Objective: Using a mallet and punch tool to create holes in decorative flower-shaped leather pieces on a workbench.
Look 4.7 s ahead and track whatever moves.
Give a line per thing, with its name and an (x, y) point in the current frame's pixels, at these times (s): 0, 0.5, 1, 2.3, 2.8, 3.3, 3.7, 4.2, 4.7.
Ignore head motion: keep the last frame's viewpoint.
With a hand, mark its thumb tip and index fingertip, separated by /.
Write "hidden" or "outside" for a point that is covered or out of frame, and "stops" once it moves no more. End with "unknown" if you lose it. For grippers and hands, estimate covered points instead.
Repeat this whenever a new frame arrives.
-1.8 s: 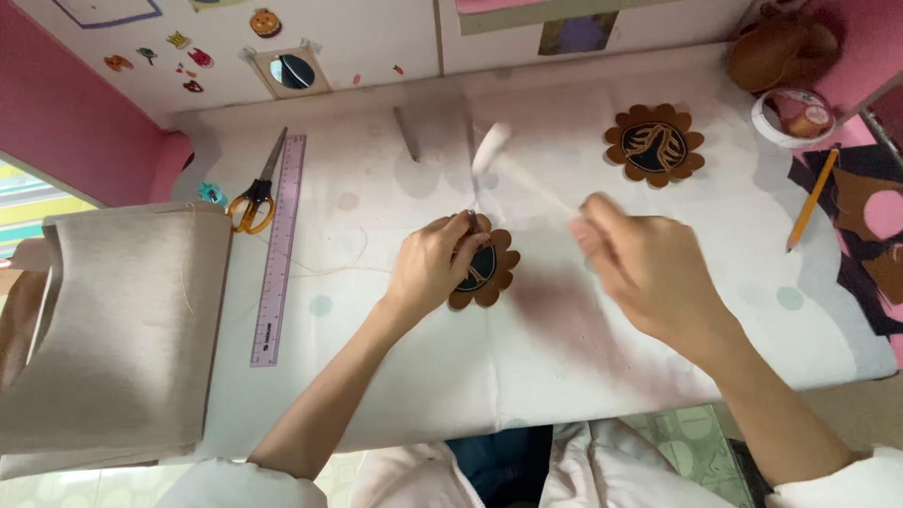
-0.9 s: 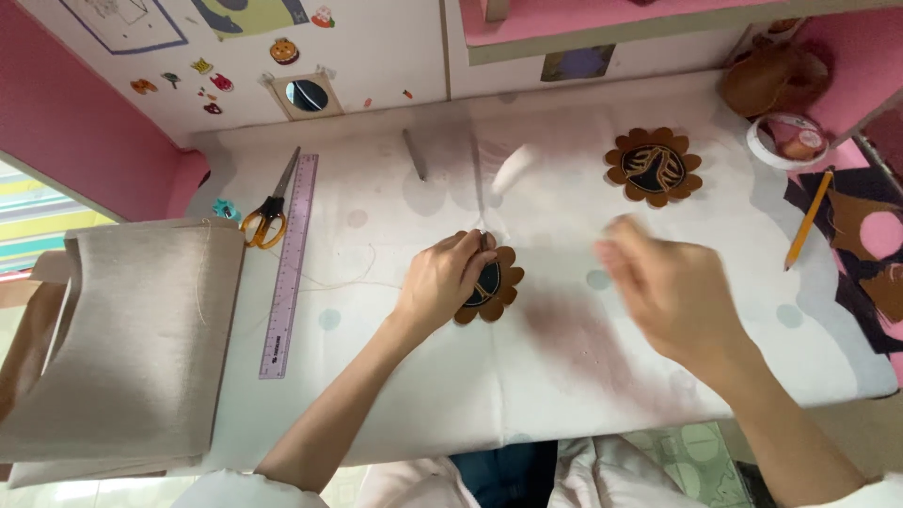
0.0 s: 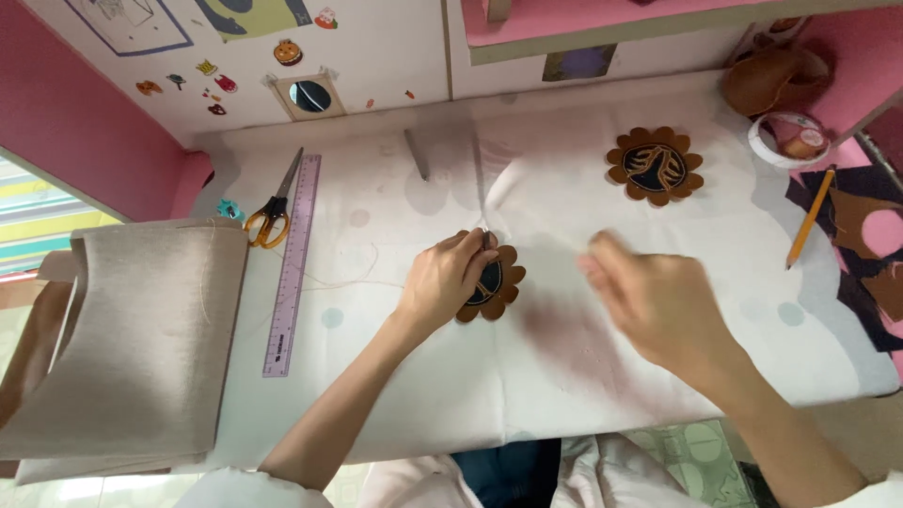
white mallet: (543, 222) (537, 236) (625, 187) (591, 194) (621, 182) (529, 206) (520, 214) stops
metal punch tool: (485, 238) (486, 239) (486, 239) (460, 224) (460, 228) (505, 260) stops
brown leather flower with black centre: (484, 279) (484, 279) (484, 279) (479, 275) (470, 277) (507, 302) (507, 302) (511, 300) (514, 302)
left hand: (497, 256)/(483, 247) (487, 251)/(480, 254) (487, 250)/(483, 255) (474, 241)/(475, 247) (470, 232)/(474, 240) (517, 279)/(506, 264) (516, 280)/(502, 276) (519, 272)/(507, 274) (522, 274)/(516, 271)
right hand: (585, 265)/(604, 274) (580, 273)/(603, 275) (628, 252)/(617, 263) (632, 246)/(657, 266) (649, 235)/(676, 272) (523, 282)/(537, 266) (519, 286)/(535, 266) (531, 289)/(545, 270) (528, 298)/(543, 274)

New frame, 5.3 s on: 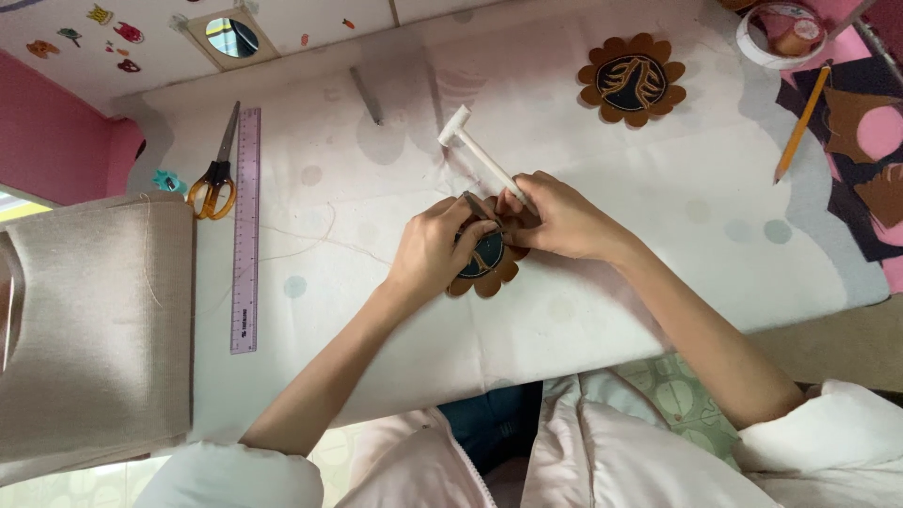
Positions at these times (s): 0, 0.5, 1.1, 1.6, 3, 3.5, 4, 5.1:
white mallet: (484, 158) (578, 111) (602, 130) (559, 201) (602, 162) (572, 190) (564, 207) (577, 182)
metal punch tool: (478, 209) (494, 205) (495, 208) stops
right hand: (502, 244)/(514, 218) (615, 174)/(617, 220) (655, 202)/(654, 229) (619, 243)/(644, 246) (664, 231)/(644, 223) (634, 236)/(659, 242) (615, 248)/(646, 241) (638, 243)/(640, 235)

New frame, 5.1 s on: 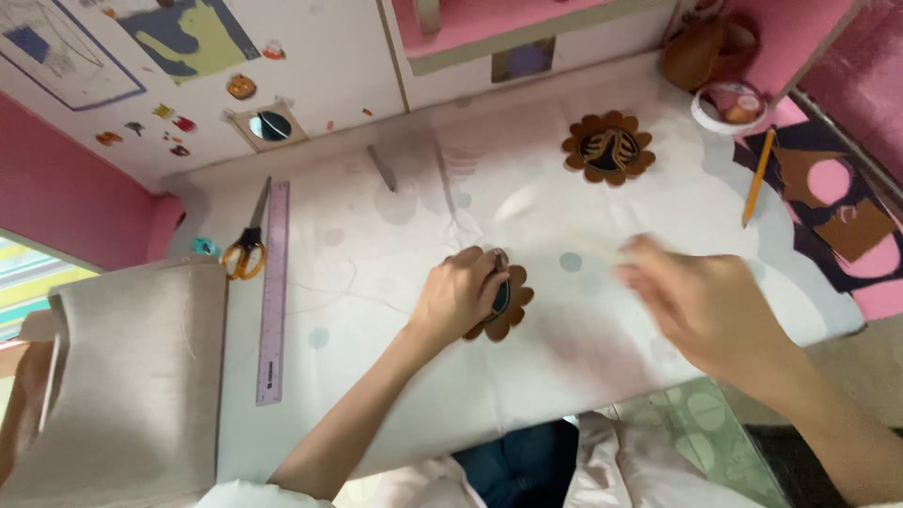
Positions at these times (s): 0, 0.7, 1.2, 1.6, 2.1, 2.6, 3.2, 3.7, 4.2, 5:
white mallet: (567, 231) (546, 262) (551, 252) (617, 172) (564, 230) (603, 182) (601, 184) (531, 208) (513, 214) (524, 213)
metal punch tool: (499, 262) (499, 259) (498, 260) (497, 260) (497, 263) (466, 232) (456, 229) (503, 267) (501, 271) (494, 264)
brown leather flower with black centre: (494, 298) (494, 298) (494, 298) (494, 298) (494, 298) (482, 283) (477, 279) (503, 305) stops
left hand: (501, 272)/(498, 268) (500, 272)/(498, 271) (498, 272)/(498, 270) (498, 274)/(495, 271) (499, 276)/(496, 271) (483, 250)/(486, 251) (479, 244)/(478, 247) (516, 281)/(500, 271) (514, 281)/(498, 278) (512, 274)/(510, 273)
right hand: (624, 280)/(625, 274) (591, 297)/(616, 297) (598, 293)/(620, 290) (660, 255)/(657, 242) (616, 278)/(626, 281) (647, 235)/(654, 278) (635, 236)/(650, 277) (523, 279)/(547, 265) (521, 287)/(534, 272) (521, 302)/(541, 278)

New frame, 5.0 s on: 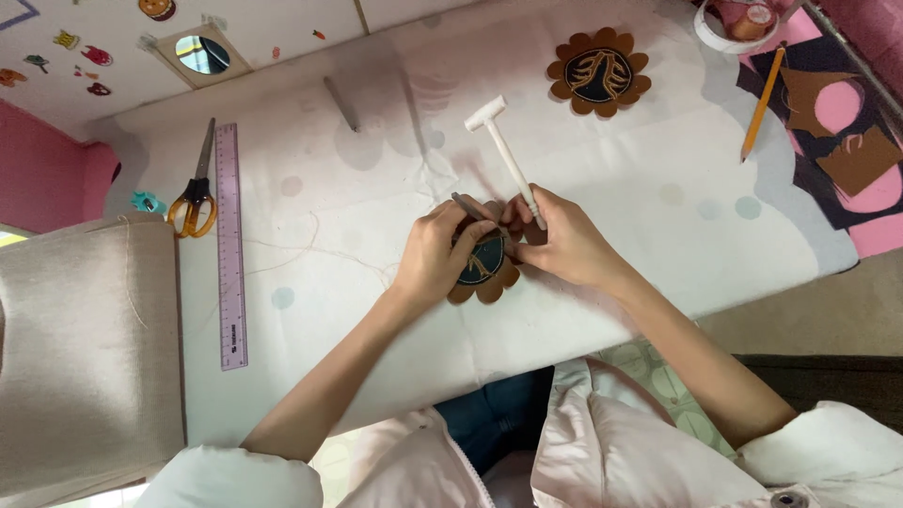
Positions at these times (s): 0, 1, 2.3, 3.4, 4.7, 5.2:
white mallet: (505, 152) (501, 154) (808, 121) (612, 108) (497, 106) (593, 27)
metal punch tool: (473, 212) (486, 214) (502, 216) (473, 186) (449, 147) (452, 147)
brown leather flower with black centre: (483, 257) (483, 258) (483, 258) (470, 237) (446, 198) (446, 198)
left hand: (492, 223)/(490, 221) (502, 226)/(488, 226) (500, 223)/(500, 230) (474, 195)/(475, 205) (463, 164)/(453, 164) (464, 164)/(455, 161)
right hand: (503, 253)/(524, 226) (505, 253)/(524, 227) (738, 247)/(707, 252) (661, 173)/(670, 221) (546, 153)/(567, 165) (578, 129)/(594, 139)

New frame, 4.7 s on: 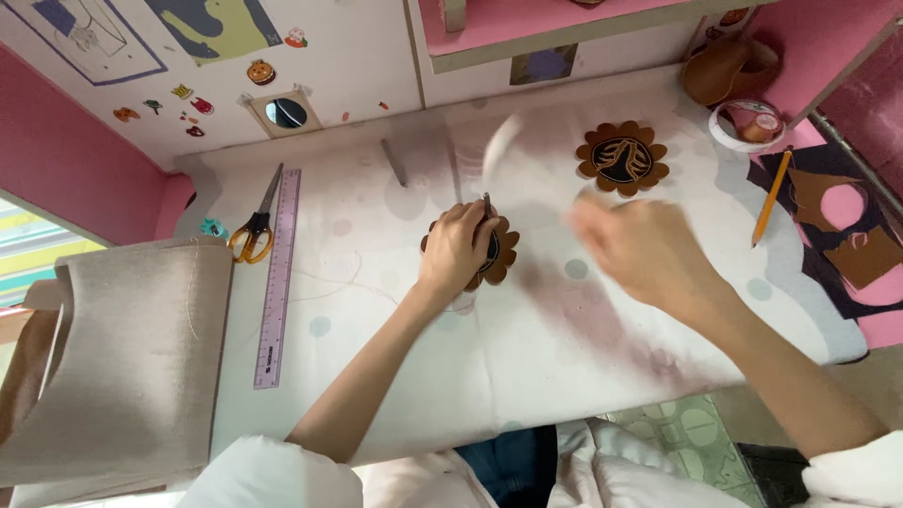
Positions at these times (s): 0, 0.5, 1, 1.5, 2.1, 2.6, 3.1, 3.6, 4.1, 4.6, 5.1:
white mallet: (536, 176) (623, 124) (599, 132) (560, 192) (627, 131) (537, 183) (531, 204) (564, 158) (613, 145) (620, 126) (568, 151)
right hand: (577, 219)/(594, 231) (606, 202)/(619, 212) (612, 200)/(622, 199) (601, 213)/(586, 244) (640, 189)/(630, 198) (591, 206)/(599, 208) (570, 235)/(578, 240) (584, 211)/(595, 229) (596, 211)/(609, 222) (620, 194)/(617, 205) (592, 214)/(604, 218)

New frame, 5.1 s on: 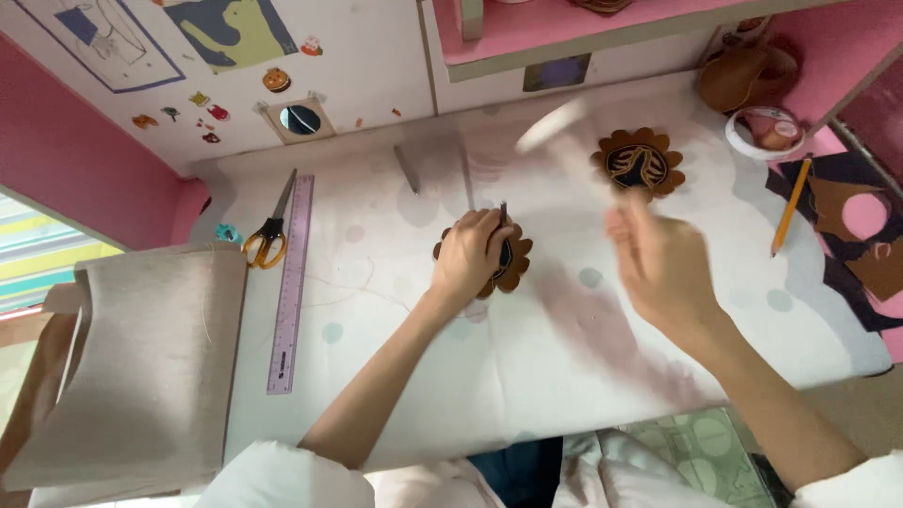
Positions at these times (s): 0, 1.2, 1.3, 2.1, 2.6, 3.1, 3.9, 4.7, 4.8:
white mallet: (583, 159) (690, 236) (691, 237) (620, 159) (572, 211) (553, 231) (709, 219) (720, 226) (720, 226)
metal punch tool: (502, 216) (468, 202) (468, 202) (509, 230) (515, 227) (517, 233) (474, 205) (511, 229) (515, 234)
brown leather flower with black centre: (492, 257) (481, 247) (482, 249) (503, 276) (503, 276) (503, 276) (487, 252) (508, 271) (510, 274)
left hand: (514, 231)/(502, 231) (491, 212)/(495, 223) (492, 213)/(494, 225) (516, 242)/(510, 254) (516, 241)/(511, 256) (515, 240)/(510, 256) (493, 215)/(503, 227) (522, 239)/(507, 238) (524, 241)/(510, 237)
right hand: (607, 223)/(619, 227) (731, 253)/(733, 300) (731, 253)/(742, 296) (659, 230)/(660, 245) (617, 250)/(637, 259) (599, 263)/(616, 267) (741, 235)/(760, 244) (521, 244)/(518, 264) (521, 239)/(521, 261)

